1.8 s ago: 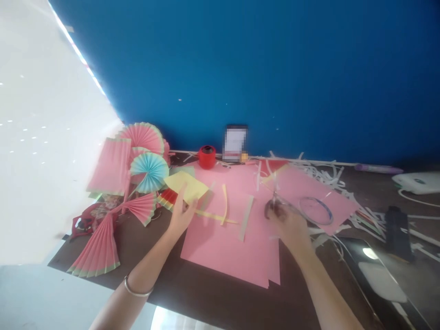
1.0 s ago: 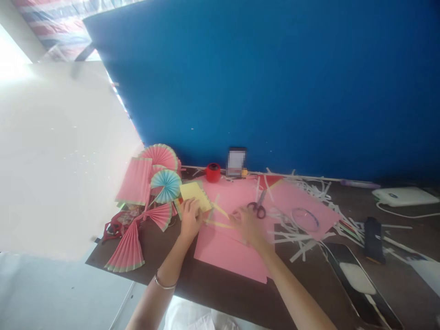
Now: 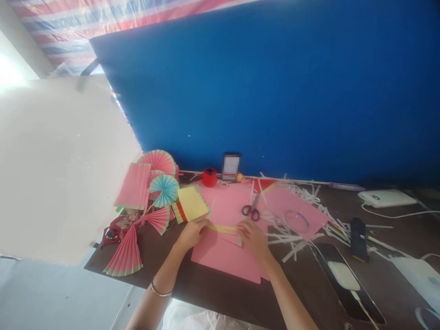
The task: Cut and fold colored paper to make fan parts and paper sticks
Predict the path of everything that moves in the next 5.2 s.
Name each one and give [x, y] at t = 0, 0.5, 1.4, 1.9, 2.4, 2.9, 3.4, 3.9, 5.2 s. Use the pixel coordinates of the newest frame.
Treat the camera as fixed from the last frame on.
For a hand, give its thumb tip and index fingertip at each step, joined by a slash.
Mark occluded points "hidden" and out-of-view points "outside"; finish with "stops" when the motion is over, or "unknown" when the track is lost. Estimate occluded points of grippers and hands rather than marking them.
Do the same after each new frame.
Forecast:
yellow paper sheet: [192, 203] [192, 203] [192, 203] [187, 193] [187, 195] stops
thin roll of double-sided tape: [296, 222] [296, 222] [296, 222] [296, 222] [269, 229] [239, 238] [243, 248] [265, 265] [246, 238]
narrow yellow paper strip: [223, 227] [228, 228] [230, 227] [230, 226] [230, 226] [230, 226] [230, 226] [233, 228] [236, 225]
left hand: [202, 227]/[213, 225] [205, 228]/[216, 224] [202, 224]/[211, 221] [192, 214]/[197, 209] [189, 214]/[195, 211] [233, 230]/[238, 230] [235, 239]/[240, 240] [233, 232]/[235, 231] [243, 211]/[246, 209]
right hand: [238, 227]/[236, 229] [246, 234]/[240, 231] [252, 231]/[249, 229] unknown

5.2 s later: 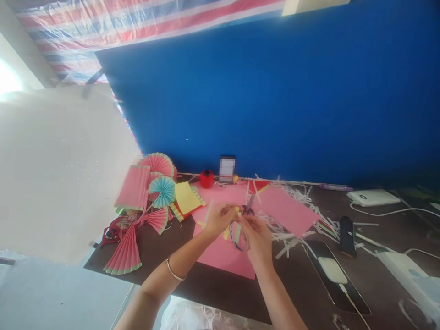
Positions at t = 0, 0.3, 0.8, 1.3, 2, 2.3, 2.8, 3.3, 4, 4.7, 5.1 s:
thin roll of double-sided tape: [239, 234] [238, 233] [236, 234] [235, 234] [232, 230] [229, 232] [231, 233] [228, 237] stops
narrow yellow paper strip: [230, 223] [233, 222] [232, 224] [229, 226] [224, 214] [222, 213] [221, 213] [220, 214] [219, 214] [216, 213] [211, 215]
left hand: [237, 209]/[240, 208] [234, 212]/[240, 210] [235, 212]/[239, 210] [230, 208]/[234, 209] [220, 200]/[221, 198] [216, 198]/[218, 196] [214, 198]/[214, 196] [214, 199]/[213, 197] [213, 200]/[212, 197] [217, 205]/[219, 203] [209, 205]/[214, 204]
right hand: [241, 217]/[242, 218] [238, 214]/[240, 217] [236, 215]/[239, 217] [231, 215]/[233, 216] [225, 227]/[228, 217] [230, 228]/[226, 221] [231, 232]/[223, 223] [228, 234]/[220, 225] stops

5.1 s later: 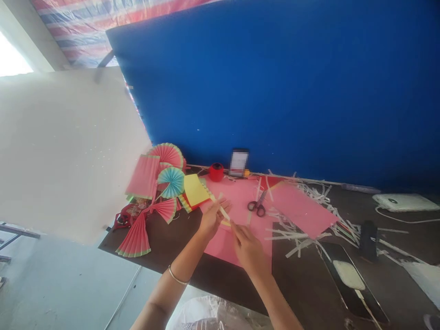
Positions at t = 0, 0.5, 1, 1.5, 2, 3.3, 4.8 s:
thin roll of double-sided tape: [236, 230] [236, 229] [237, 228] [235, 230] [237, 230] [242, 237] [242, 236]
narrow yellow paper strip: [221, 209] [220, 209] [221, 209] [219, 209] [219, 209] [221, 217] [222, 229]
left hand: [219, 199]/[225, 199] [216, 198]/[222, 197] [214, 195]/[221, 192] [221, 204]/[227, 202] [220, 202]/[224, 198] [215, 215]/[218, 207] [221, 229]/[223, 232]
right hand: [236, 232]/[228, 220] [239, 235]/[228, 221] [239, 235]/[228, 219] [237, 235]/[229, 222] [239, 237]/[227, 223] [238, 230]/[235, 231] [233, 230]/[229, 230]

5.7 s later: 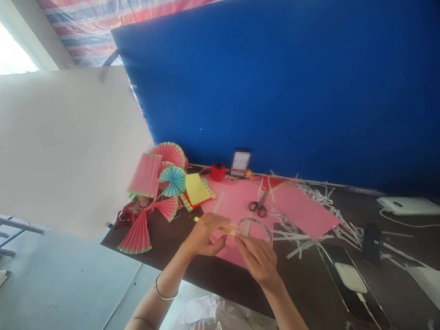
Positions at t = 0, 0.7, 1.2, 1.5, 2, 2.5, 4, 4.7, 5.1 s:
thin roll of double-sided tape: [254, 234] [248, 235] [244, 235] [244, 236] [243, 232] [243, 231] [246, 231] stops
narrow yellow paper strip: [219, 227] [231, 233] [232, 232] [232, 232] [226, 240] [221, 235] [227, 225] [227, 222] [228, 226]
left hand: [227, 234]/[234, 224] [234, 231]/[236, 233] [233, 227]/[233, 231] [232, 224]/[232, 229] [225, 218]/[228, 221] [220, 212]/[221, 217] [229, 228]/[233, 226] [230, 227]/[235, 228] [232, 230]/[237, 226]
right hand: [241, 242]/[234, 239] [240, 238]/[236, 237] [239, 237]/[236, 235] [239, 237]/[236, 235] [237, 236]/[232, 234] [234, 235]/[229, 232] [237, 223]/[239, 227] [238, 224]/[231, 220] [238, 222]/[236, 226]

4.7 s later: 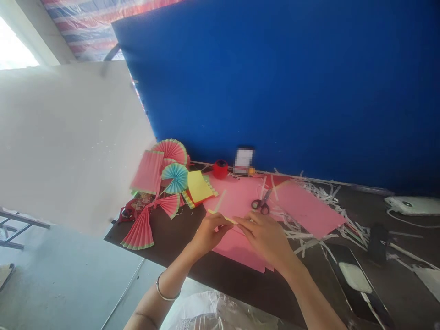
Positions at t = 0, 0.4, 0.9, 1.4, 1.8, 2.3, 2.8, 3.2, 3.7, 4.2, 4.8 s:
thin roll of double-sided tape: [249, 228] [249, 227] [254, 226] [279, 237] [276, 237] [271, 241] [250, 228] stops
narrow yellow paper strip: [230, 221] [232, 225] [239, 224] [219, 204] [199, 210] stops
narrow yellow paper strip: [221, 215] [221, 215] [221, 215] [221, 215] [221, 215] [244, 214] [262, 215] hidden hidden hidden [249, 211]
left hand: [233, 225]/[237, 226] [235, 228]/[240, 224] [237, 222]/[241, 226] [226, 200]/[229, 204] [223, 209]/[224, 210] [243, 215]/[241, 217] [247, 211]/[246, 210] [250, 211]/[252, 214] [249, 214]/[254, 214] [243, 207]/[248, 214] [234, 196]/[239, 202]
right hand: [241, 222]/[234, 218] [241, 220]/[239, 224] [244, 220]/[242, 223] [272, 221]/[269, 219] [273, 230]/[272, 229] [270, 232]/[268, 230] [255, 217]/[257, 209] [252, 215]/[255, 214] [250, 216]/[253, 214] [247, 217]/[251, 213] [246, 224]/[237, 215]

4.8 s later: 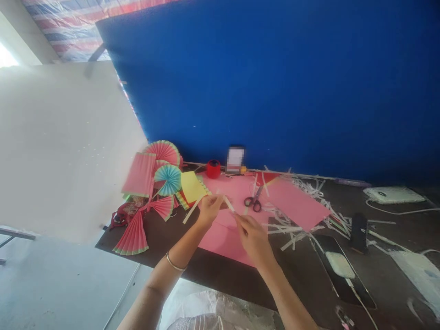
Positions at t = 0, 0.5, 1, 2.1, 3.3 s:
narrow yellow paper strip: [229, 205] [230, 203] [228, 203] [223, 199] [219, 198]

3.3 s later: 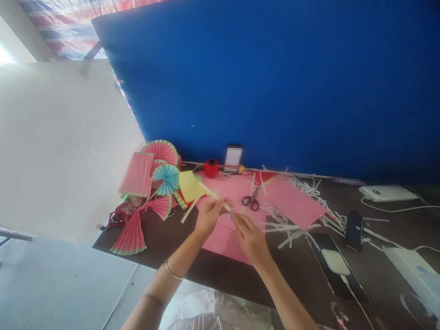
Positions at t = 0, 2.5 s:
thin roll of double-sided tape: [239, 225] [261, 241]
narrow yellow paper strip: [217, 197] [220, 223]
left hand: [223, 198]/[229, 198] [224, 206]/[226, 208]
right hand: [239, 223]/[230, 210] [280, 225]/[274, 211]

